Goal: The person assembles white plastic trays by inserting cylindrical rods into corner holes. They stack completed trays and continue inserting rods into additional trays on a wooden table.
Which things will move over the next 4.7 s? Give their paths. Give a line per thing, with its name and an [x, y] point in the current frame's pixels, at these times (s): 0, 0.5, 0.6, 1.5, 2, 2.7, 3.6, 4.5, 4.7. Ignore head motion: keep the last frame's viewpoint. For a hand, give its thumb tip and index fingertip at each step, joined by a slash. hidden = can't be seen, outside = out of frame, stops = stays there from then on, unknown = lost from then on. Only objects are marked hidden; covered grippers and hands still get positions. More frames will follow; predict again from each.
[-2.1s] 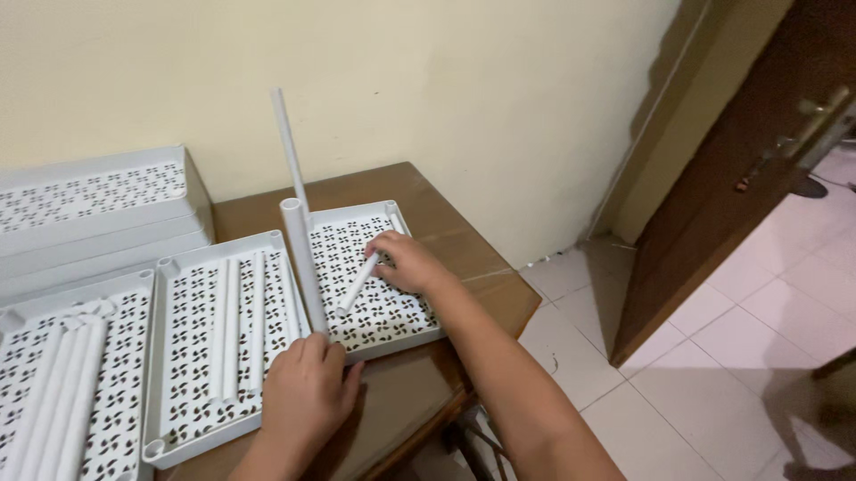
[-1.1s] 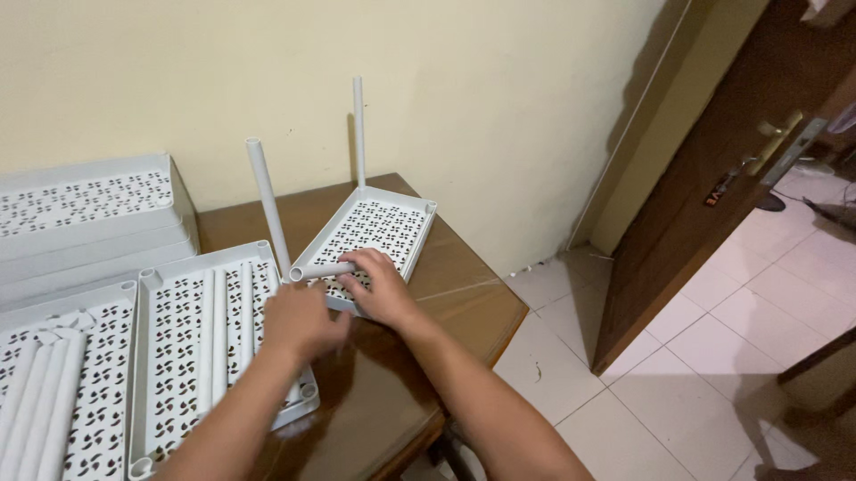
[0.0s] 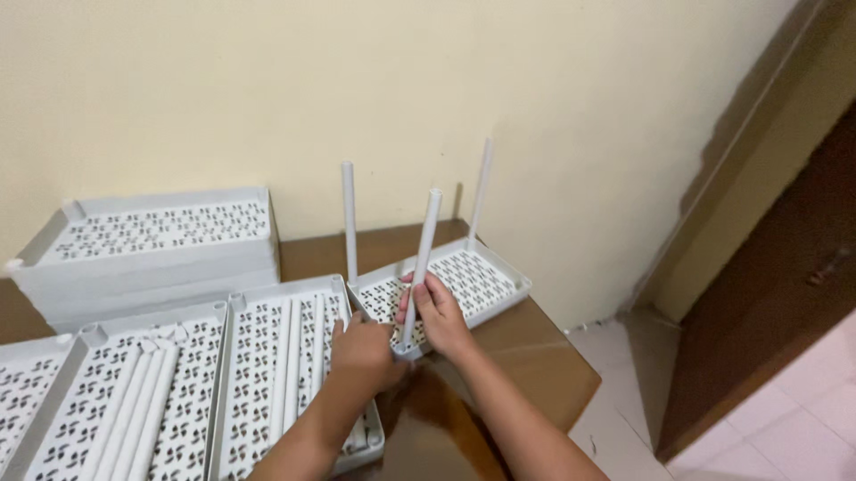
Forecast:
white perforated plastic tray with corner rods: [445, 294] [442, 286] [444, 287] [441, 277] stops
white plastic rod: [421, 267] [381, 257] [376, 260] [376, 257] [383, 272] [373, 270] [375, 268] [370, 263] [364, 259]
left hand: [402, 366]/[389, 342] [371, 348]/[363, 320] [375, 347]/[370, 317] [376, 227]/[377, 216] [404, 212]/[399, 241] [396, 221]/[391, 240] [398, 223]/[391, 243] [374, 187]/[375, 227] [366, 191]/[366, 226]
right hand: [417, 284]/[403, 283] [381, 278]/[365, 278] [374, 280]/[362, 280] [366, 296]/[364, 300] [357, 299]/[362, 312] [358, 301]/[367, 320] [359, 301]/[365, 315] [366, 295]/[348, 299] [357, 301]/[349, 303]

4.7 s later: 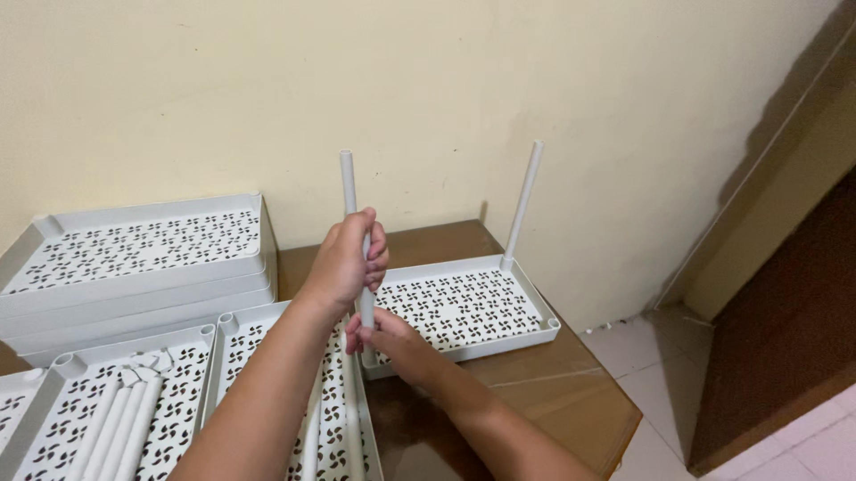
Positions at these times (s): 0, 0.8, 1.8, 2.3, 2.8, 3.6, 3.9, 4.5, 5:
white perforated plastic tray with corner rods: [455, 311] [455, 311] [455, 311] [455, 311] [451, 319] [447, 304] [447, 304] [445, 298] [439, 301]
white plastic rod: [368, 286] [367, 294] [364, 294] [360, 299] [359, 302] [354, 272] [354, 264] [347, 240] [337, 225]
left hand: [369, 209]/[369, 251] [367, 216]/[374, 250] [361, 218]/[367, 257] [372, 241]/[376, 265] [381, 360]/[375, 344] [389, 337]/[348, 350] [398, 350]/[375, 352] [405, 375]/[399, 349] [408, 375]/[404, 344]
right hand: [361, 331]/[352, 333] [346, 332]/[361, 351] [341, 343]/[348, 356] [413, 361]/[393, 334] [404, 356]/[397, 333] [419, 351]/[419, 345] [434, 353]/[447, 338] [452, 341]/[450, 334] [431, 349]/[425, 339]

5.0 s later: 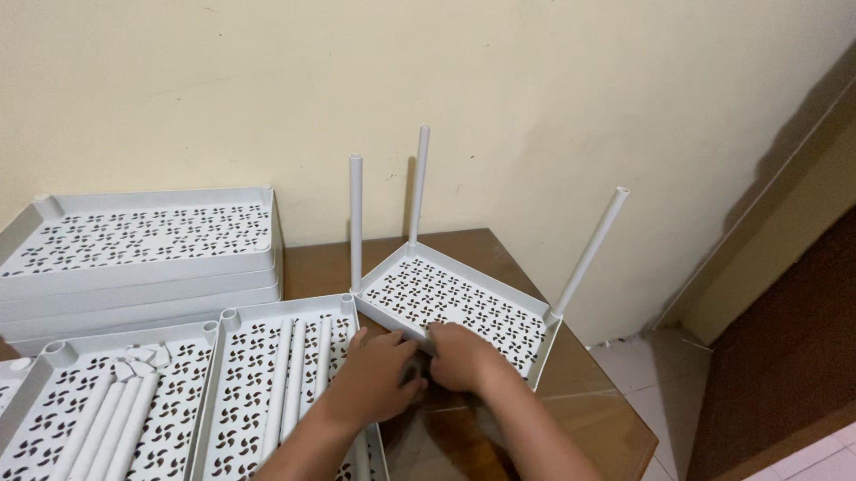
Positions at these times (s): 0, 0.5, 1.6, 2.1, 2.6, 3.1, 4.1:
white perforated plastic tray with corner rods: [455, 310] [449, 310] [441, 305] [435, 291] stops
white plastic rod: [356, 226] [351, 216] [376, 185] [383, 175] stops
white plastic rod: hidden hidden [407, 289] [404, 266] [399, 269] [399, 271] [398, 277]
left hand: [420, 384]/[416, 352] [423, 391]/[426, 362] [413, 400]/[394, 316] [381, 364]/[388, 322] [383, 301]/[386, 280] [398, 303]/[400, 286] [393, 270]/[401, 299]
right hand: [443, 359]/[436, 347] [451, 363]/[442, 356] [408, 329]/[409, 322] [398, 332]/[391, 313] [394, 334]/[387, 306] [395, 336]/[386, 313] [386, 366]/[381, 340]

